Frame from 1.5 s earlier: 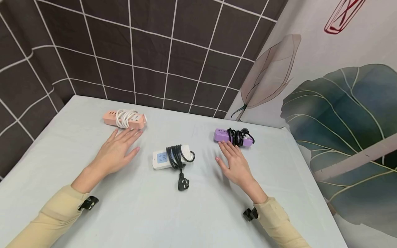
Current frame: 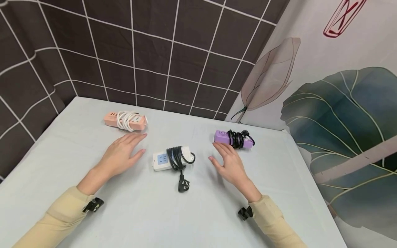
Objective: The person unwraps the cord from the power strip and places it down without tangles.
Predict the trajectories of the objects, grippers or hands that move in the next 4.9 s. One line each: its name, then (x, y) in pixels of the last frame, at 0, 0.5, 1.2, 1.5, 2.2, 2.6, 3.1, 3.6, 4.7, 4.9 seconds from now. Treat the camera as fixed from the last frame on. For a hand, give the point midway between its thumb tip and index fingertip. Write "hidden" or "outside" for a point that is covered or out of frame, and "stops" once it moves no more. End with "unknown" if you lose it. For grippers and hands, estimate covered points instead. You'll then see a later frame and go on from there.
left hand: (146, 142) (152, 143) (161, 151) (164, 155) (166, 156) (167, 157) stops
right hand: (214, 150) (208, 150) (202, 157) (200, 161) (193, 173) (188, 177) (184, 179) stops

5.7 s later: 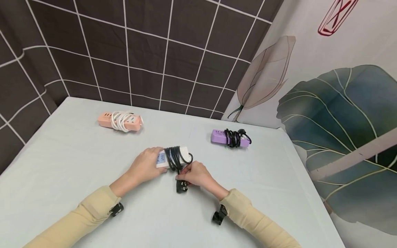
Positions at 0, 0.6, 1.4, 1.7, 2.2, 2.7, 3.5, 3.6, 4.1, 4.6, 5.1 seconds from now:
left hand: (166, 160) (167, 153) (166, 152) (166, 152) (167, 155) (168, 157) (168, 160) (168, 160) (167, 161) (165, 160) (163, 158)
right hand: (180, 179) (183, 174) (186, 167) (186, 166) (188, 166) (192, 163) (196, 154) (195, 153) (194, 149) stops

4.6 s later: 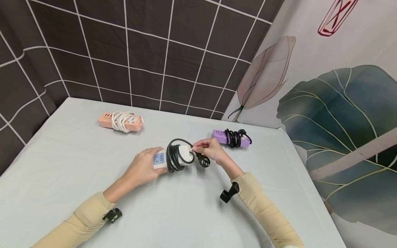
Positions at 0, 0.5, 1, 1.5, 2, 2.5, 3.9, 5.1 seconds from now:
white power strip with black cord: (172, 157) (170, 157) (169, 155) (168, 153) (167, 152) (165, 150) (170, 154) (172, 159)
left hand: (166, 160) (164, 159) (164, 158) (163, 156) (162, 155) (160, 154) (163, 157) (166, 161)
right hand: (195, 149) (196, 150) (199, 152) (201, 158) (205, 164) (211, 166) (214, 151) (212, 131)

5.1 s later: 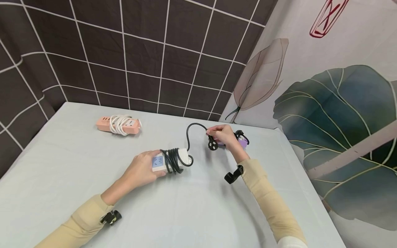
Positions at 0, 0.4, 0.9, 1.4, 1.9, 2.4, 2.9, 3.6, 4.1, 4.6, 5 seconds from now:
white power strip with black cord: (170, 161) (170, 161) (170, 161) (170, 160) (168, 160) (167, 158) (165, 157) stops
left hand: (164, 163) (164, 163) (164, 163) (164, 163) (162, 162) (161, 161) (158, 159) stops
right hand: (210, 132) (209, 125) (212, 119) (214, 115) (217, 115) (224, 121) (230, 133) (229, 155) (232, 162) (234, 164) (233, 168)

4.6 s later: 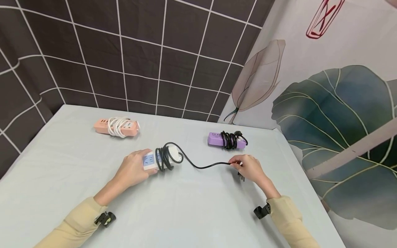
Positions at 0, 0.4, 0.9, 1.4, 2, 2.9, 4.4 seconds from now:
right hand: (233, 165) (231, 168) (230, 173) (225, 157) (209, 141) (181, 140) (169, 145)

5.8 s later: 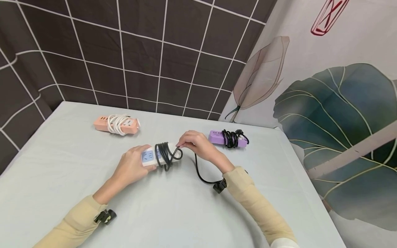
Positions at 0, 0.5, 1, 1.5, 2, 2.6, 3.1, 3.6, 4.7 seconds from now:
white power strip with black cord: (159, 154) (158, 153) (158, 153) (159, 154) (161, 156) (164, 158) (166, 161) stops
left hand: (153, 157) (152, 155) (152, 156) (153, 157) (155, 158) (157, 160) stops
right hand: (181, 147) (189, 149) (194, 151) (195, 147) (195, 143) (195, 139) (195, 135) (196, 131) (202, 128)

